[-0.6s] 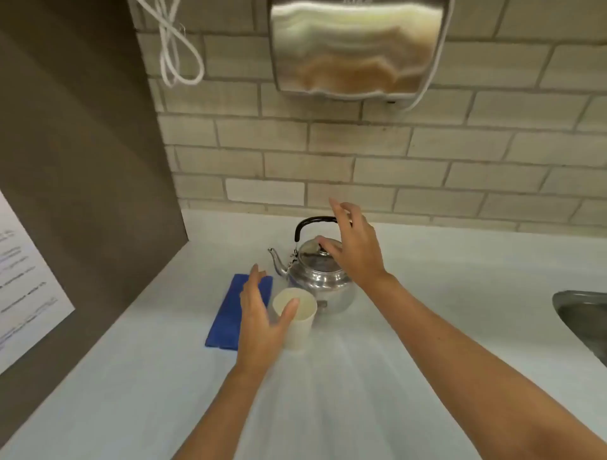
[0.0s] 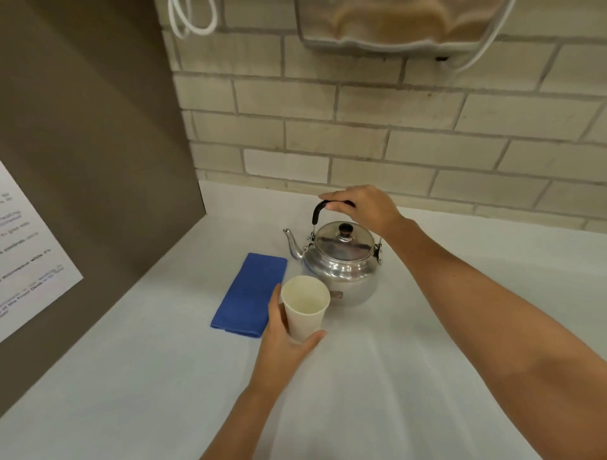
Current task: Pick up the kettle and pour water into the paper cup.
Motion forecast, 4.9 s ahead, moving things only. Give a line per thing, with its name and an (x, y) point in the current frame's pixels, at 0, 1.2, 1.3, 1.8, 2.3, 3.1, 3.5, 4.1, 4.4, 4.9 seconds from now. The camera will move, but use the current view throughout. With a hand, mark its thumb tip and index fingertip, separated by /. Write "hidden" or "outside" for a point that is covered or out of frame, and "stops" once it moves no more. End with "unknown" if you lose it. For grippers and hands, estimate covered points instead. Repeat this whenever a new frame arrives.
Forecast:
silver kettle with black handle: (342, 264) (424, 291) (424, 293) (415, 286) (416, 284) (415, 280) (416, 277) (417, 270) (416, 269) (425, 278)
left hand: (328, 335)/(283, 283) (321, 330)/(294, 293) stops
right hand: (328, 206)/(323, 197) (337, 220)/(334, 212) (329, 231)/(326, 222) (311, 244)/(309, 235) (305, 244)/(305, 236) (304, 242)/(304, 234) (304, 239)/(304, 231) (305, 237)/(303, 230) (302, 236)/(301, 228) (326, 229)/(323, 222)

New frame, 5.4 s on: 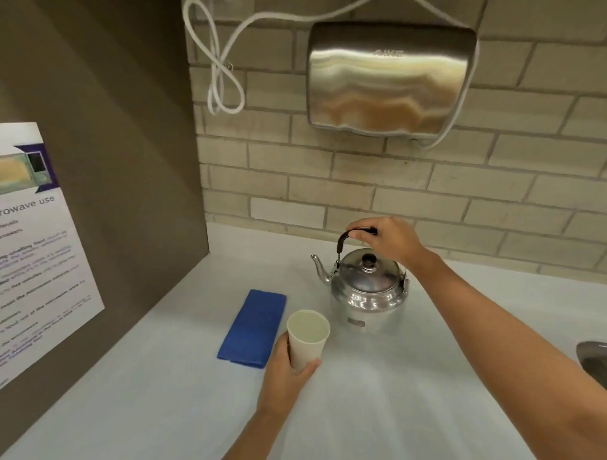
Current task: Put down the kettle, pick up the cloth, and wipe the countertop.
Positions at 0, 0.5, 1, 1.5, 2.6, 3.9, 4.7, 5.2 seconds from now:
silver kettle with black handle: (368, 288) (341, 298) stops
folded blue cloth: (253, 327) (253, 327) (253, 327) (259, 327) outside (350, 437) (264, 417) (178, 361)
left hand: (322, 362)/(299, 329) (321, 362)/(299, 329) (277, 367)/(274, 326) (275, 311)/(279, 295) (358, 432)/(329, 399) (380, 407)/(367, 373) (284, 390)/(272, 361) (199, 341)/(197, 320)
right hand: (348, 232)/(346, 228) (332, 242)/(330, 241) (361, 299)/(359, 285) (388, 384)/(388, 362) (453, 392)/(437, 370) (428, 383)/(418, 360) (383, 400)/(379, 375) (376, 373)/(371, 355)

